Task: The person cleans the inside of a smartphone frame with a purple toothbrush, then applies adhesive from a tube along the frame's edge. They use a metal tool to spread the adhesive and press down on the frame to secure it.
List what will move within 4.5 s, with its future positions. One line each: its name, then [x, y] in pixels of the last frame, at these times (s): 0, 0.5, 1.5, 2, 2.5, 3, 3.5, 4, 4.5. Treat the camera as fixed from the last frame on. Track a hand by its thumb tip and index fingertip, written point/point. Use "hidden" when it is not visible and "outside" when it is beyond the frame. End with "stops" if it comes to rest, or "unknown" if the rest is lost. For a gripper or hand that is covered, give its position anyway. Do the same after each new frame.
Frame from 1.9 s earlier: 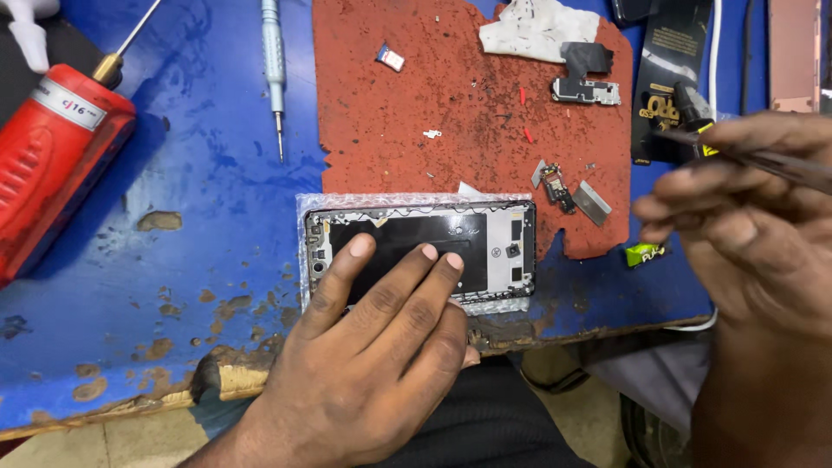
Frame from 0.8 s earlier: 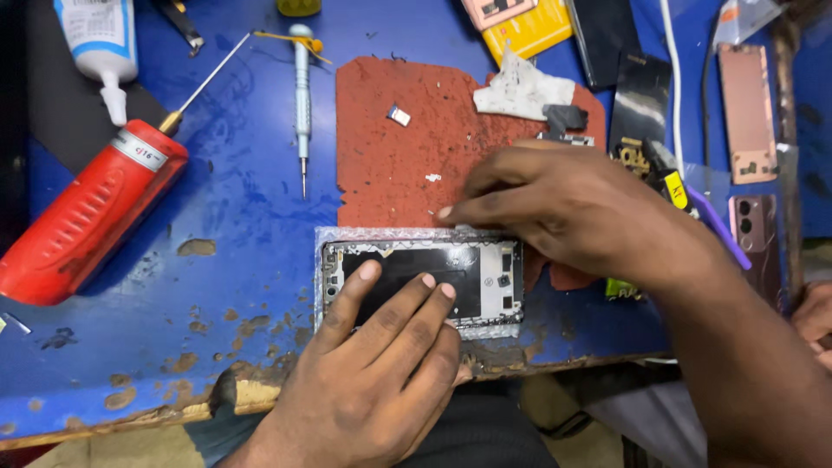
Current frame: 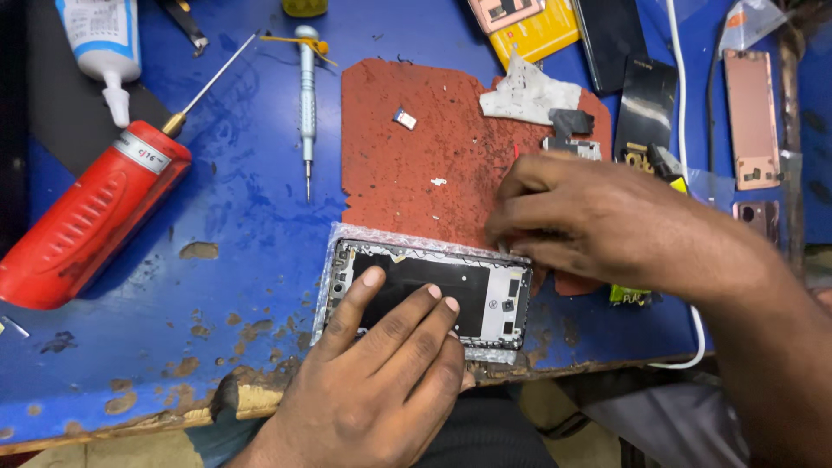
thin flat metal blade: hidden [534, 242] [558, 262] [573, 275] [514, 277] [500, 319] [498, 342] [544, 332] [555, 280]
left hand: [447, 368]/[439, 354] [456, 364]/[438, 343] [455, 364]/[439, 342] [453, 373]/[446, 336] [445, 388]/[452, 331] [439, 389]/[450, 324] [437, 387]/[448, 321] [438, 384]/[451, 320] [442, 380]/[448, 328]
right hand: [518, 258]/[504, 235] [554, 253]/[570, 220] [638, 255]/[622, 236] [578, 285]/[585, 252] [540, 293]/[541, 272] [520, 344]/[522, 321] [517, 373]/[520, 342] [571, 344]/[570, 325] [572, 316]/[564, 293]

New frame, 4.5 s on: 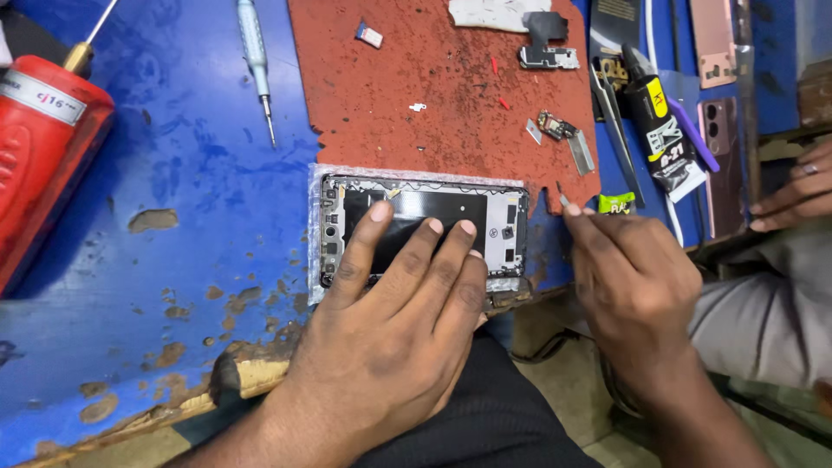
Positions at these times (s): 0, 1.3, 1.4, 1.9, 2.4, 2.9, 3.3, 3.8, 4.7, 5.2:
thin flat metal blade: [562, 194] [524, 272] [527, 272] [532, 270] [537, 269] [542, 268] [521, 281] [513, 280] [512, 279] [559, 265]
right hand: [579, 230]/[572, 206] [544, 268]/[531, 254] [555, 255]/[543, 250] [539, 258]/[525, 250] [536, 272]/[521, 252] [569, 253]/[566, 240] [548, 279]/[559, 264] [532, 275]/[543, 266] [534, 268]/[551, 265] [582, 254]/[595, 251]

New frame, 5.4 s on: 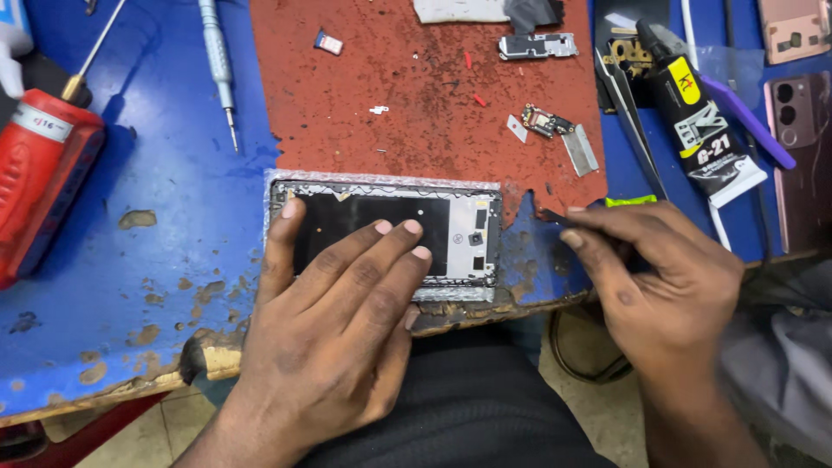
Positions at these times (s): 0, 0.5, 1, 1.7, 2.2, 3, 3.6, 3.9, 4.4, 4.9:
thin flat metal blade: [555, 217] [615, 200] [568, 191] [575, 193] stops
left hand: [396, 305]/[417, 254] [391, 305]/[412, 253] [180, 331]/[175, 308] outside [218, 328]/[136, 232] [305, 305]/[221, 156] [317, 308]/[230, 165] [317, 304]/[229, 159] [313, 304]/[215, 150] [314, 310]/[213, 158]
right hand: [577, 224]/[587, 211] [620, 212]/[641, 192] [592, 204]/[593, 192] [677, 228]/[659, 250] [527, 307]/[555, 268] [518, 293]/[564, 253] [513, 327]/[552, 305] [498, 337]/[526, 306] [612, 280]/[641, 280] [513, 244]/[529, 230]

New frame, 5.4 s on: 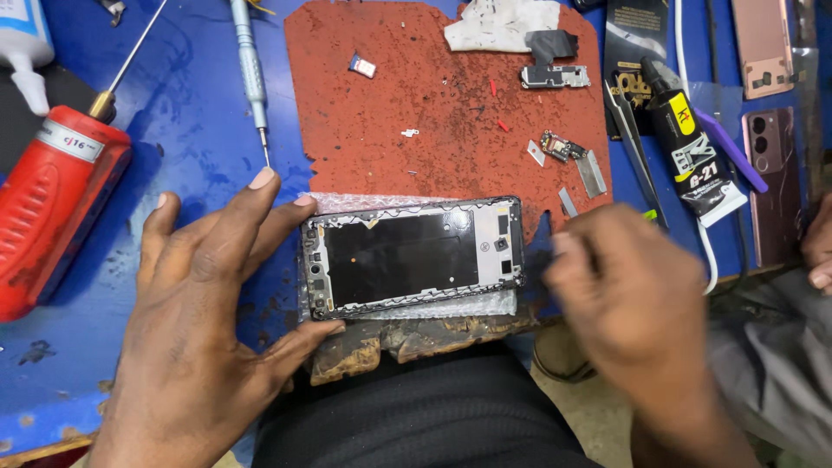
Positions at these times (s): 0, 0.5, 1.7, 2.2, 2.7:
left hand: [333, 332]/[255, 179] [325, 339]/[245, 194] outside outside [14, 389]/outside
right hand: [565, 236]/[578, 240] [669, 221]/[674, 219] [641, 215]/[641, 224] [669, 214]/[653, 225] [674, 198]/[675, 200]

